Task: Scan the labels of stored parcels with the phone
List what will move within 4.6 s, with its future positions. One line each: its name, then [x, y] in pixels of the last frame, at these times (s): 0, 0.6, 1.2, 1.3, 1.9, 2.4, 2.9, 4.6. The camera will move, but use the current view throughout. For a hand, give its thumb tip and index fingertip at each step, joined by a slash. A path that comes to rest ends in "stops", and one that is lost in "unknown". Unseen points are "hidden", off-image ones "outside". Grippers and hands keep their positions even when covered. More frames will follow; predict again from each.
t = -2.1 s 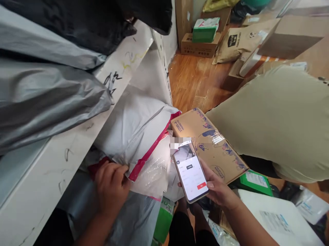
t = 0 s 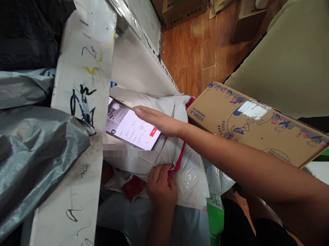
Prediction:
smartphone: [132, 125] [156, 139] [190, 147] [189, 146] [210, 146] [215, 146] [225, 158] [244, 185]
white mailer bag with magenta edge: [147, 143] [143, 135] [144, 137] [143, 137] [138, 137] [136, 136] [154, 140] [144, 137]
left hand: [166, 176]/[172, 167] [167, 175]/[170, 167] [174, 183]/[181, 174] [174, 183]/[181, 174] [176, 179]/[180, 172] [178, 178]/[182, 172] [174, 182]/[180, 174] outside
right hand: [131, 109]/[125, 117] [171, 163]/[156, 126] [200, 161]/[189, 136] [199, 161]/[189, 135] [220, 161]/[212, 135] [224, 167]/[217, 135] [232, 175]/[225, 145] [240, 195]/[222, 173]

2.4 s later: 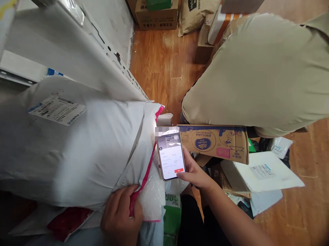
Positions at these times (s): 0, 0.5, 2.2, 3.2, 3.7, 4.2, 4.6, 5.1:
smartphone: [171, 154] [178, 166] [192, 188] [255, 195] [269, 178] [262, 187] [265, 201] [252, 183]
long cardboard box with blue print: [213, 142] [213, 142] [213, 142] [223, 146] [244, 147] [203, 144] [217, 159] [235, 156]
white mailer bag with magenta edge: [82, 147] [113, 148] [98, 146] stops
left hand: [132, 194]/[137, 187] [128, 200]/[135, 189] outside [276, 177]/[277, 158] [225, 161]/[233, 156] [176, 133]/[162, 130] [177, 144]/[169, 143] [215, 158]/[197, 149]
right hand: [176, 175]/[174, 144] [181, 183]/[180, 152] [187, 199]/[176, 179] [252, 192]/[245, 189] [265, 176]/[259, 172] [259, 203]/[256, 171] [257, 214]/[249, 194] [248, 182]/[241, 175]

